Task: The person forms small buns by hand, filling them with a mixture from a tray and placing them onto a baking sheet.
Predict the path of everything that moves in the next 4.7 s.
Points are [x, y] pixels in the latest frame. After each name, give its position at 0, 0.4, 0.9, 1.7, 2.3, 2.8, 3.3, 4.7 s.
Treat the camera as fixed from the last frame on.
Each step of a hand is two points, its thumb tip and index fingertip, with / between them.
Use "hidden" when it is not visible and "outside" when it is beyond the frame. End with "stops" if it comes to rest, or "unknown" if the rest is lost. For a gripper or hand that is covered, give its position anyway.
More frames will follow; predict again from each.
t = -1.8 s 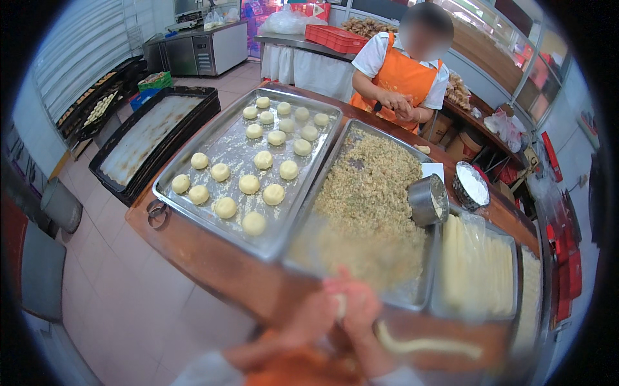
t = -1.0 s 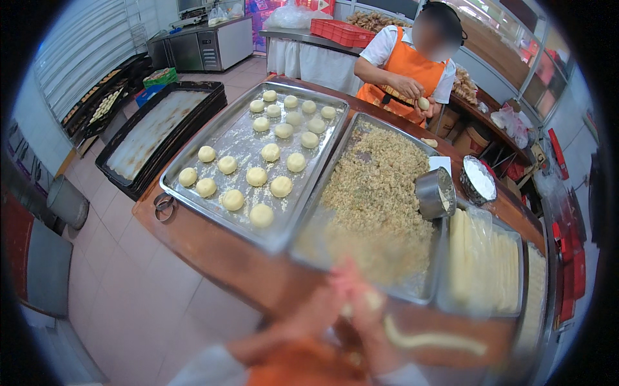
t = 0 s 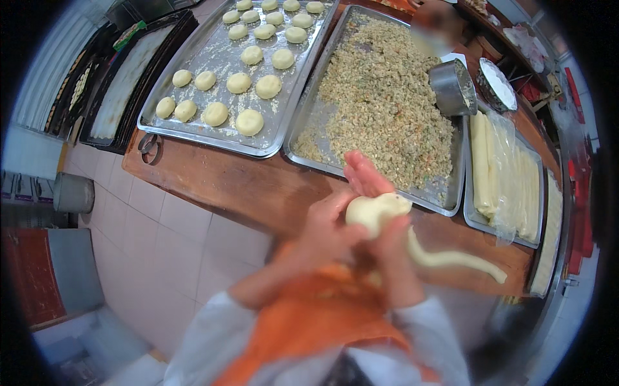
filled dough bun: [369, 213] [368, 215] [351, 226] [340, 220] [336, 210] [332, 208] [328, 207] [302, 195]
left hand: [366, 224]/[367, 197] [359, 222]/[363, 200] [356, 245]/[353, 209] [344, 233]/[343, 208] [326, 214]/[336, 194] [317, 201]/[331, 189] [311, 192]/[324, 185] [306, 204]/[297, 172]
right hand: [396, 195]/[355, 191] [375, 206]/[347, 198] [374, 199]/[339, 209] [352, 196]/[326, 201] [340, 204]/[330, 183] [359, 211]/[349, 195] [353, 211]/[346, 194] [326, 209]/[327, 195]

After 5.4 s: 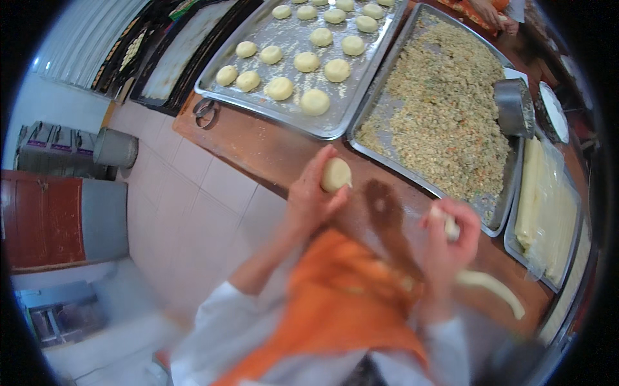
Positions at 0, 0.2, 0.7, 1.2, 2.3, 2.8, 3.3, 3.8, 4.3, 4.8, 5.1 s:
filled dough bun: [336, 175] [292, 165] [302, 166] [306, 177] [289, 33] stops
long dough rope: [481, 280] [481, 280] [481, 280] [481, 280] [481, 280] [481, 280] [489, 282] [482, 279] [454, 273] [428, 251] [422, 249]
small dough scrap: [450, 227] [424, 220] [417, 201] [420, 202] [396, 185] [439, 249] hidden hidden hidden hidden hidden
left hand: [338, 182]/[331, 148] [293, 177]/[290, 151] [306, 185]/[302, 156] [308, 184]/[301, 156] [377, 172]/[382, 156] [434, 245]/[439, 239] [429, 266]/[435, 254] [440, 263]/[444, 252] [354, 175]/[357, 163] [337, 192]/[340, 180] [346, 194]/[346, 181]
right hand: [421, 221]/[428, 214] [411, 215]/[414, 210] [403, 199]/[405, 195] [405, 200]/[406, 196] [421, 180]/[394, 171] [447, 275]/[435, 252] [515, 321]/[514, 321] [524, 314]/[526, 311] [535, 329]/[541, 318] [360, 213]/[362, 196] [341, 216]/[342, 209]

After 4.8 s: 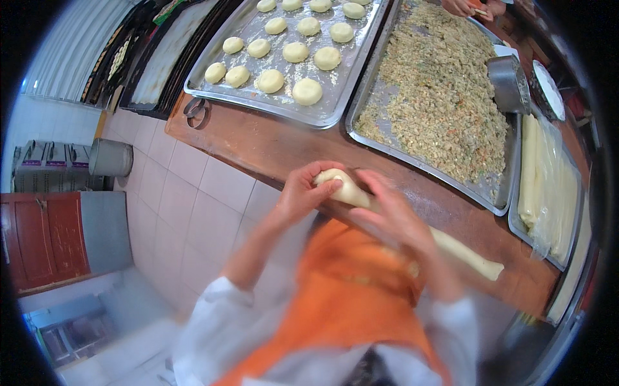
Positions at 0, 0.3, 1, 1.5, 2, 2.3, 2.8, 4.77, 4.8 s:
long dough rope: [433, 235] [431, 236] [414, 236] stops
left hand: [337, 182]/[339, 170] [346, 184]/[345, 171] [333, 177]/[334, 153] [353, 198]/[346, 157] [354, 195]/[349, 158] [352, 196]/[349, 160] [352, 190]/[350, 156] [416, 102]/[427, 95] [421, 105]/[429, 97]
right hand: [362, 202]/[363, 185] [343, 207]/[344, 199] [404, 197]/[408, 169] [391, 83]/[390, 60] [421, 157]/[415, 145] [414, 147]/[412, 141] [402, 122]/[403, 126] [454, 131]/[454, 110] [449, 136]/[450, 113]

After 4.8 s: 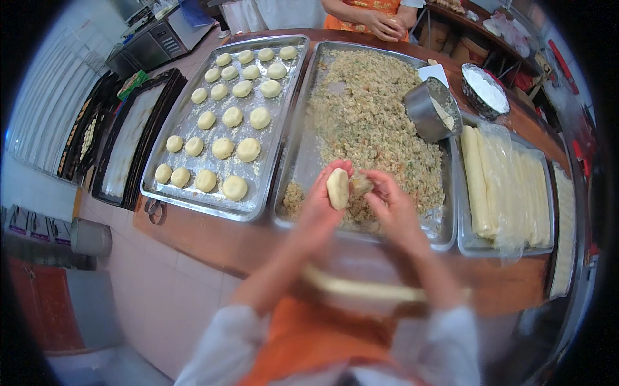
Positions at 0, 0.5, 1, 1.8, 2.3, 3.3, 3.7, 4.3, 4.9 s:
filled dough bun: [338, 188] [355, 195] [352, 189] [364, 206] [361, 214] [367, 242] [352, 247] [341, 251] [349, 259]
lump of filling: [360, 182] [359, 185] [358, 188] [362, 207] [359, 214] hidden hidden hidden hidden
left hand: [334, 175]/[344, 162] [343, 168]/[352, 158] [334, 165]/[354, 163] [350, 180]/[369, 182] [349, 186]/[373, 189] [351, 238]/[357, 217] [329, 246]/[348, 224] [319, 245]/[346, 241] [326, 257]/[344, 240]
right hand: [367, 196]/[365, 173] [365, 206]/[363, 185] [361, 206]/[364, 187] [361, 198]/[367, 169] [357, 238]/[366, 186] [353, 237]/[351, 233] [340, 242]/[338, 232] [338, 245]/[337, 237] [334, 261]/[342, 234]

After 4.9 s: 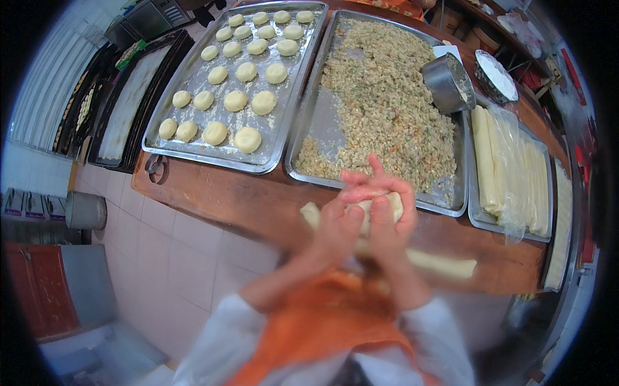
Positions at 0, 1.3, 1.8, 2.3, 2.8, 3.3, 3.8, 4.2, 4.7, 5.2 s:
filled dough bun: [379, 209] [370, 219] [363, 219] [352, 227] [349, 225] [335, 203] [333, 209] [328, 213] [326, 215] [306, 210]
small dough scrap: hidden hidden hidden hidden hidden hidden hidden hidden [348, 226] [406, 186]
left hand: [355, 206]/[369, 193] [364, 230]/[360, 200] [355, 234]/[355, 204] [354, 237]/[351, 202] [332, 216]/[348, 217] [313, 200]/[326, 181] [316, 206]/[323, 184] [303, 199]/[320, 190] [331, 222]/[334, 197] [312, 218]/[302, 184]
right hand: [367, 208]/[375, 180] [382, 201]/[354, 199] [373, 197]/[340, 203] [370, 195]/[337, 204] [353, 206]/[331, 196] [362, 211]/[359, 188] [358, 211]/[358, 192] [354, 223]/[353, 205] [351, 230]/[348, 221] [396, 197]/[412, 187]

